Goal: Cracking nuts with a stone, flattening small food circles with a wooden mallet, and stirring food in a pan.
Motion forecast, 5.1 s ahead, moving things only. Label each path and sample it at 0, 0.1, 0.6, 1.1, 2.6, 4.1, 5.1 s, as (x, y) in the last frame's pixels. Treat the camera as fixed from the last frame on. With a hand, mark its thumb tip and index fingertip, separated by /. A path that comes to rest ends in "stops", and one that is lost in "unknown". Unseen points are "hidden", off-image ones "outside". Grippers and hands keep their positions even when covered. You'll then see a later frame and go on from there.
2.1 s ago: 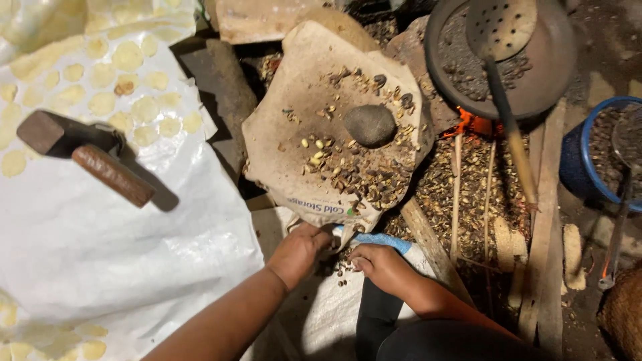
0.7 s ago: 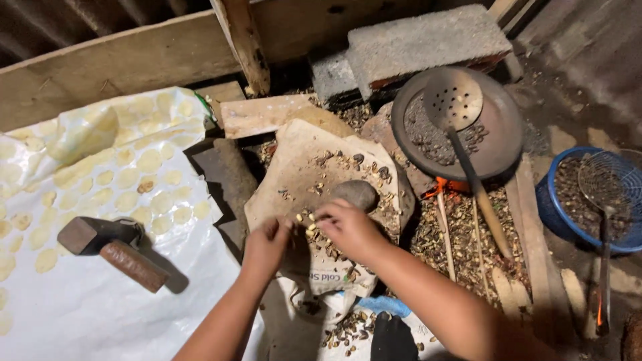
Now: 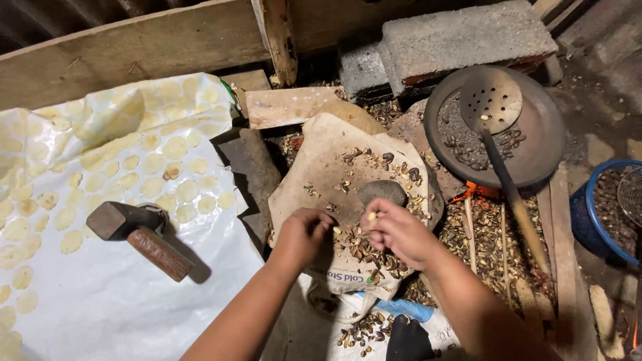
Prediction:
square-headed mallet with wooden handle: (138, 235) (138, 235) (138, 235) (138, 235) (138, 235) (76, 208) (108, 231)
handful of pale yellow nut kernels: (372, 216) (381, 216) (365, 230) (315, 251) hidden hidden hidden
left hand: (326, 228)/(326, 224) (332, 237)/(334, 233) (322, 227)/(329, 223) (312, 232)/(324, 234) (80, 174)/(110, 172) (29, 269)/(44, 255) (31, 263)/(27, 260)
right hand: (371, 222)/(364, 216) (380, 220)/(372, 218) (362, 240)/(356, 232) (357, 238)/(355, 232) (265, 222)/(268, 213) (74, 237)/(112, 225) (96, 245)/(120, 224)

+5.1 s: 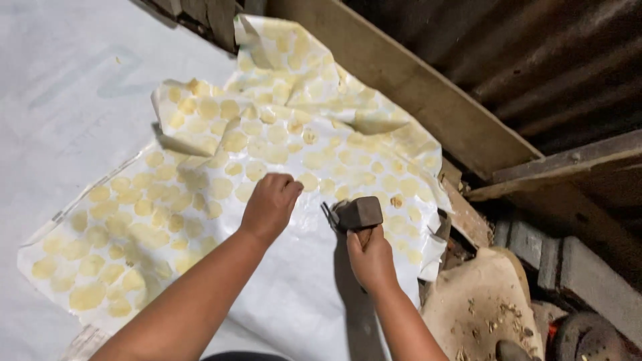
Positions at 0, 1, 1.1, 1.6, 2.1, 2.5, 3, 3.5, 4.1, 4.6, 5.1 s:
square-headed mallet with wooden handle: (359, 218) (381, 173) (393, 178) (361, 175) (418, 168) (335, 204) (335, 195) (339, 183) (304, 189) (317, 186) (290, 164)
left hand: (299, 188)/(299, 183) (310, 199)/(313, 195) (304, 198)/(311, 193) (286, 194)/(294, 189) (306, 194)/(320, 178) (291, 179)/(292, 166) (274, 200)/(281, 192) (278, 194)/(283, 188) (260, 188)/(261, 182) (264, 181)/(268, 172) (257, 176)/(258, 165)
right hand: (355, 226)/(369, 221) (368, 202)/(375, 200) (370, 204)/(380, 194) (347, 205)/(363, 206) (389, 194)/(385, 199) (332, 222)/(347, 218) (332, 220)/(348, 212) (332, 203)/(343, 192) (308, 210)/(325, 208) (317, 210)/(331, 209) (303, 189)/(317, 188)

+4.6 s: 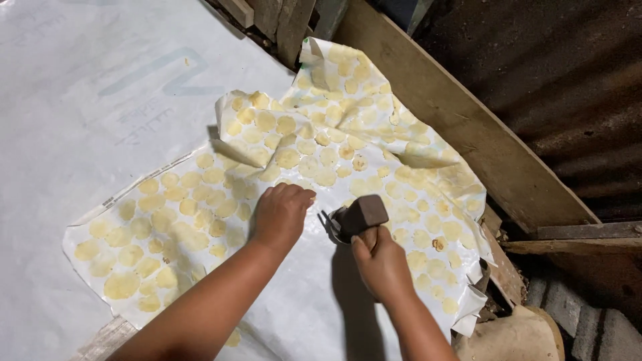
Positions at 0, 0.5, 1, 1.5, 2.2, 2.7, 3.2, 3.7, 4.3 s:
square-headed mallet with wooden handle: (361, 219) (339, 193) (352, 183) (340, 188) (359, 243) (401, 317) (413, 290) stops
left hand: (307, 203)/(312, 195) (300, 197)/(302, 186) (309, 224)/(295, 192) (309, 225)/(296, 193) (299, 219)/(287, 187) (295, 213)/(283, 181) (304, 211)/(282, 171) (309, 208)/(295, 167) (315, 190)/(298, 156)
right hand: (357, 243)/(370, 243) (348, 220)/(361, 221) (347, 206)/(364, 208) (340, 206)/(355, 209) (351, 270)/(367, 267) (392, 340)/(406, 334) (470, 274)/(453, 284) (489, 239)/(483, 236) (501, 233)/(504, 240)

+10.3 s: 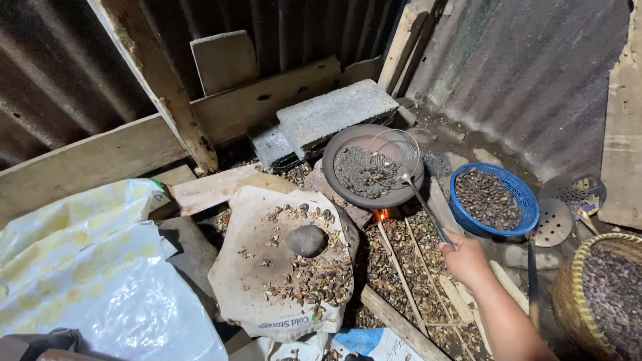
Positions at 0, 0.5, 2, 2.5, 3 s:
round grey stone: (307, 240) (307, 240) (326, 261) (304, 261) (303, 258)
wire skimmer with metal handle: (401, 173) (382, 168) (361, 178) stops
right hand: (441, 248)/(438, 233) (437, 242)/(431, 228) (319, 263)/(315, 244) (294, 263)/(293, 245) (291, 266)/(289, 246)

